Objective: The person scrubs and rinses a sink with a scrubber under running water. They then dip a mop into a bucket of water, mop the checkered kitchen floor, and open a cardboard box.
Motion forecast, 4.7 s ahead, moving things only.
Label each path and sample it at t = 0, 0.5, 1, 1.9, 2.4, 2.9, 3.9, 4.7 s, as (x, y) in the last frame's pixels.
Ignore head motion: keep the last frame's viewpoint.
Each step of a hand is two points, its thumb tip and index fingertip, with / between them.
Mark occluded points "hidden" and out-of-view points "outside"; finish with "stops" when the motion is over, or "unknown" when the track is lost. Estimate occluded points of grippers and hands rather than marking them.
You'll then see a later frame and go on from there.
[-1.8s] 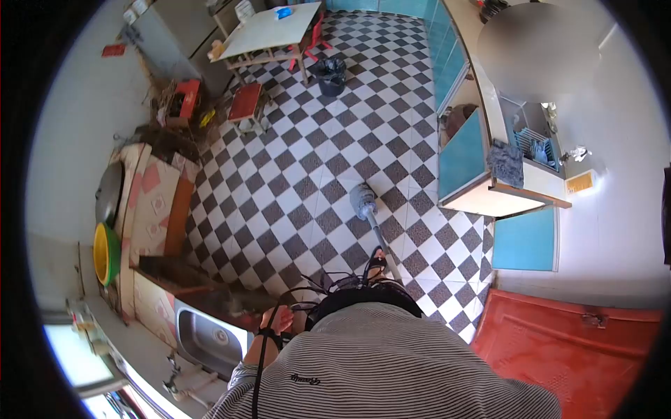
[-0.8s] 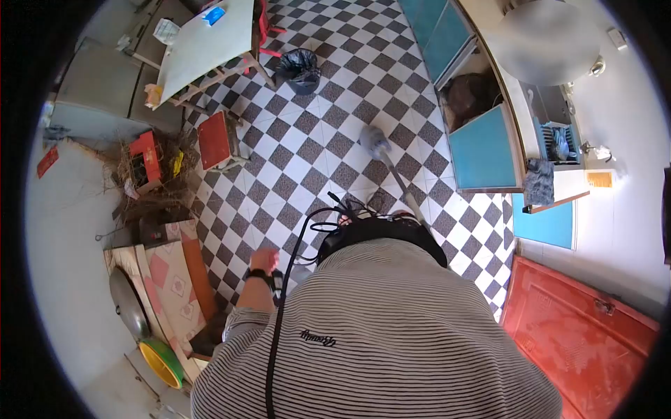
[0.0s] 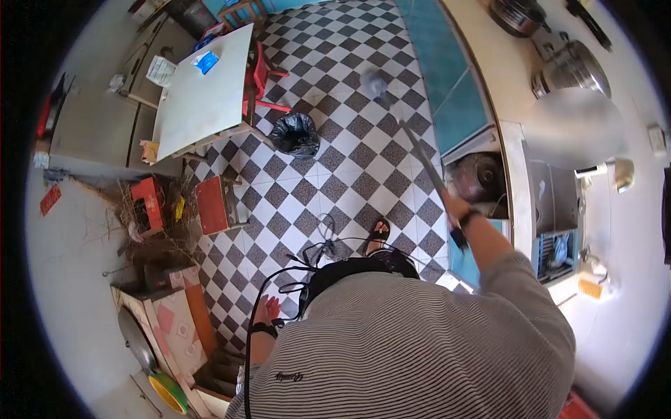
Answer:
mop with grey handle: (414, 145) (408, 138) (386, 165) (402, 16) (397, 16) (382, 33) outside outside
left hand: (264, 291)/(268, 292) (274, 269)/(277, 271) (297, 144)/(299, 148) (268, 96)/(273, 99) (285, 106)/(288, 110) (310, 43)/(312, 46) (278, 49)/(281, 52) (303, 32)/(305, 35)
right hand: (440, 207)/(446, 206) (445, 207)/(447, 199) (442, 318)/(451, 305) (424, 49)/(427, 50) (422, 48)/(426, 42) (457, 71)/(459, 62) outside outside

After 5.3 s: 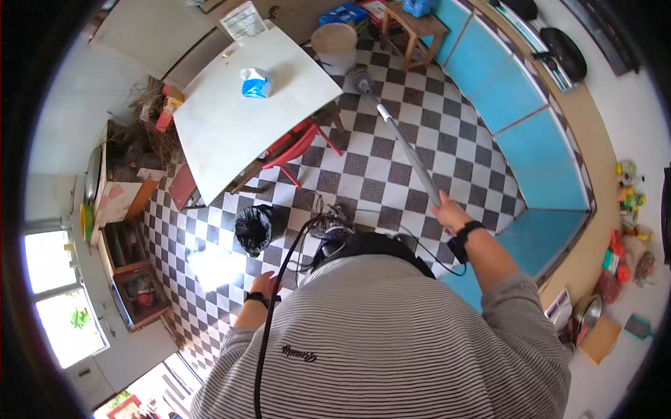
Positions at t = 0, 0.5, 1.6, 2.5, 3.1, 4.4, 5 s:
mop with grey handle: (399, 138) (444, 244) (455, 217) (455, 197) (412, 211) (485, 270) (517, 177)
left hand: (270, 267)/(274, 266) (330, 201)/(332, 204) (312, 226)/(315, 228) (355, 182)/(355, 178) (414, 185)/(413, 194) (472, 225)/(458, 239) (410, 161)/(406, 167)
right hand: (435, 206)/(442, 190) (506, 359)/(507, 357) (533, 313)/(537, 297) (514, 260)/(520, 238) (501, 282)/(508, 268) (540, 349)/(544, 346) (523, 241)/(526, 239)

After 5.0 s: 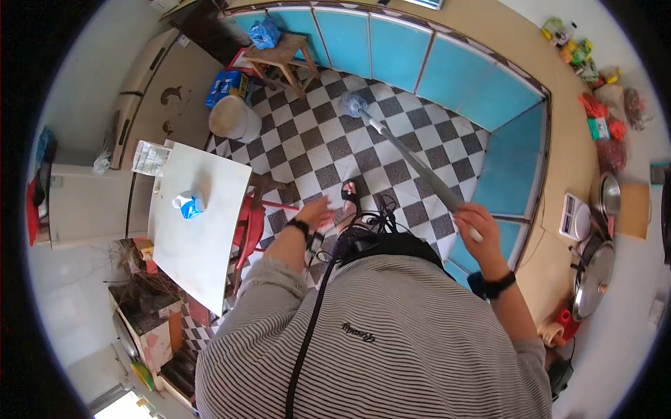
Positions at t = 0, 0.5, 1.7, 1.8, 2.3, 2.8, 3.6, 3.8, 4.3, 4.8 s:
mop with grey handle: (411, 159) (315, 53) (547, 211) (549, 200) (545, 123) (417, 31) (359, 8) (360, 4) (336, 15) hidden
left hand: (328, 197)/(332, 202) (267, 191)/(271, 196) (371, 145)/(372, 152) (351, 151)/(353, 158) (318, 158)/(322, 165) (238, 172)/(245, 175) (220, 130)/(227, 129) (217, 131)/(224, 130) (180, 135)/(188, 136) (195, 153)/(202, 150)
right hand: (459, 219)/(460, 215) (327, 84)/(334, 81) (571, 312)/(557, 309) (564, 278)/(552, 277) (585, 139)/(576, 145) outside outside outside outside (217, 33)/(216, 31)

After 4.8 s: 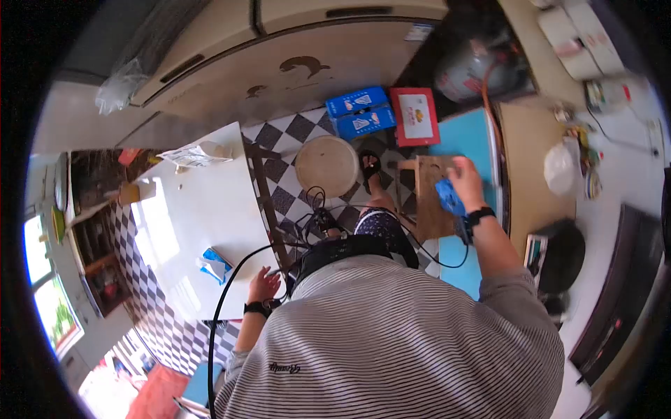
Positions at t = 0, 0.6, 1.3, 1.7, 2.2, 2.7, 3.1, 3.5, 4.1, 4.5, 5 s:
left hand: (261, 265)/(270, 265) (319, 307)/(327, 308) (314, 297)/(322, 300) (317, 298)/(325, 302) (313, 297)/(321, 299) (315, 302)/(323, 304) (312, 299)/(320, 301) (313, 296)/(320, 298) (295, 272)/(300, 272) (275, 228)/(279, 228) (283, 242)/(287, 244)
right hand: (452, 167)/(457, 158) (354, 125)/(355, 113) (342, 117)/(355, 115) (350, 126)/(353, 120) (355, 124)/(355, 117) (355, 123)/(358, 119) (356, 122)/(361, 119) (356, 120)/(362, 117) (350, 131)/(356, 128) (354, 136)/(356, 131) (356, 136)/(359, 132)

